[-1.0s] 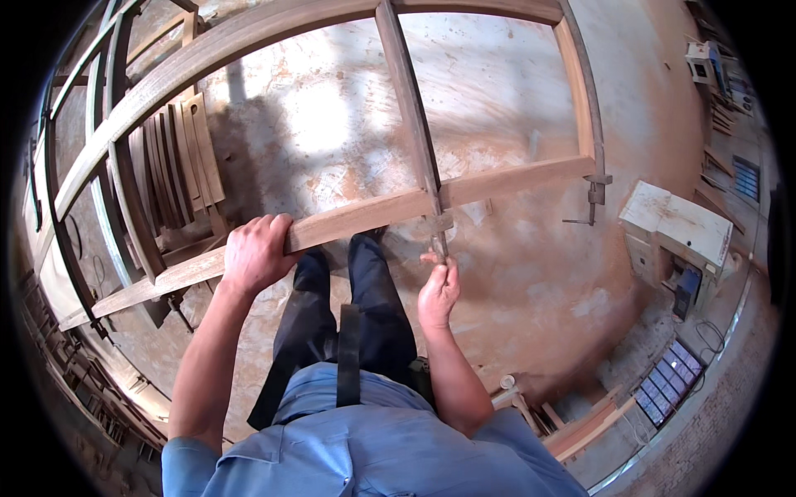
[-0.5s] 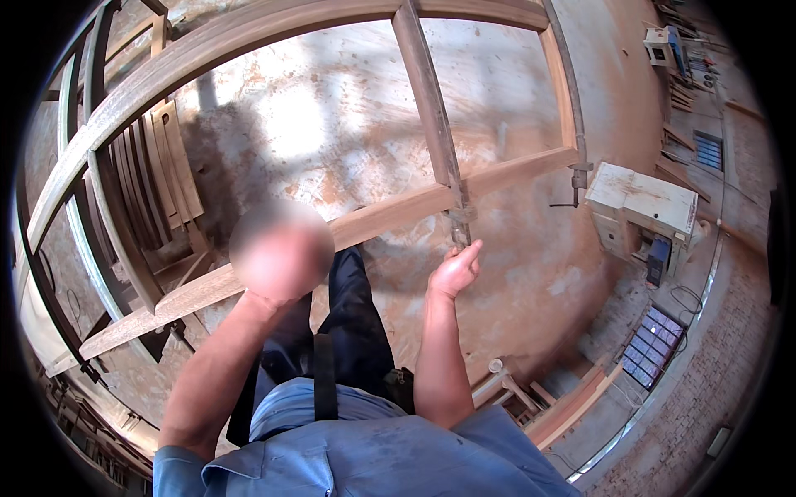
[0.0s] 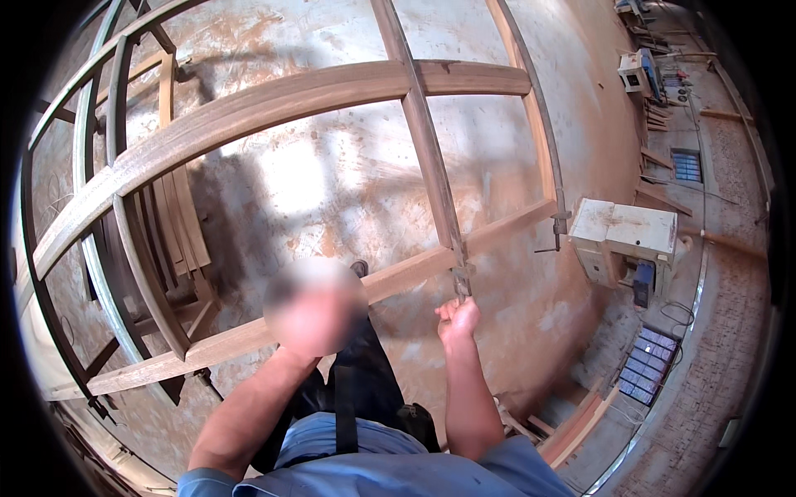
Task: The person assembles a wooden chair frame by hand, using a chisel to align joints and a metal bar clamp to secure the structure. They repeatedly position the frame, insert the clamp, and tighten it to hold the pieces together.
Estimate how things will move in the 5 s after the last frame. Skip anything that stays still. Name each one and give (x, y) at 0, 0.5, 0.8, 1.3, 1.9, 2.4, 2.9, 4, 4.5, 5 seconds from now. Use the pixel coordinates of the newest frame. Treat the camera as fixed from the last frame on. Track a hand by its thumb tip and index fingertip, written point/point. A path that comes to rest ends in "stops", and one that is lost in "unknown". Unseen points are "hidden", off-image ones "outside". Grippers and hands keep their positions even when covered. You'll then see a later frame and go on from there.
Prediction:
large wooden frame: (224, 122) (220, 122) (224, 118) (275, 109) (262, 120) (228, 141) (232, 142) (95, 114) stops
long metal bar clamp: (419, 99) (415, 100) (405, 94) (405, 99) (402, 88) (392, 67) (400, 58) (417, 90) stops
left hand: (341, 309)/(331, 296) (340, 311)/(327, 296) (349, 310)/(327, 280) (339, 135)/(334, 70) (340, 119)/(340, 69) (343, 122)/(339, 74) (348, 123)/(341, 76) (285, 370)/(257, 354) (236, 425)/(217, 416) (202, 452)/(195, 447)
right hand: (465, 294)/(460, 305) (457, 290)/(449, 301) (452, 288)/(429, 300) (452, 305)/(428, 313) (439, 327)/(442, 327) (455, 331)/(444, 336) (457, 316)/(448, 331) (466, 312)/(455, 322) (345, 375)/(342, 362) (241, 378)/(244, 349)

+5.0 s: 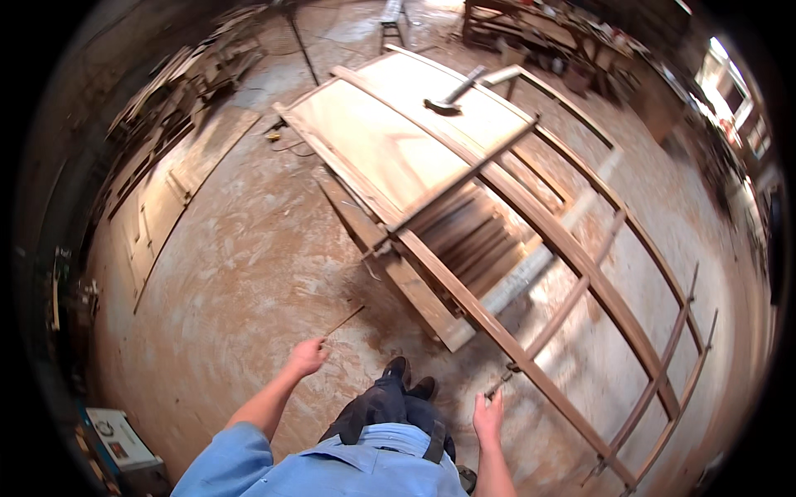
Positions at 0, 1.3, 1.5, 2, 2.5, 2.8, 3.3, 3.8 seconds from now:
left hand: (326, 354)/(321, 343) (201, 242)/(203, 243) (185, 277)/(187, 280) (184, 219)/(186, 227) (176, 138)/(178, 142) (192, 140)/(191, 143) (211, 70)/(212, 72) (248, 60)/(247, 62)
right hand: (478, 395)/(495, 389) (289, 210)/(288, 219) (241, 154)/(241, 160) (255, 132)/(254, 135) (247, 103)/(246, 107) (242, 74)/(241, 77) (264, 68)/(263, 71) (302, 41)/(300, 43)

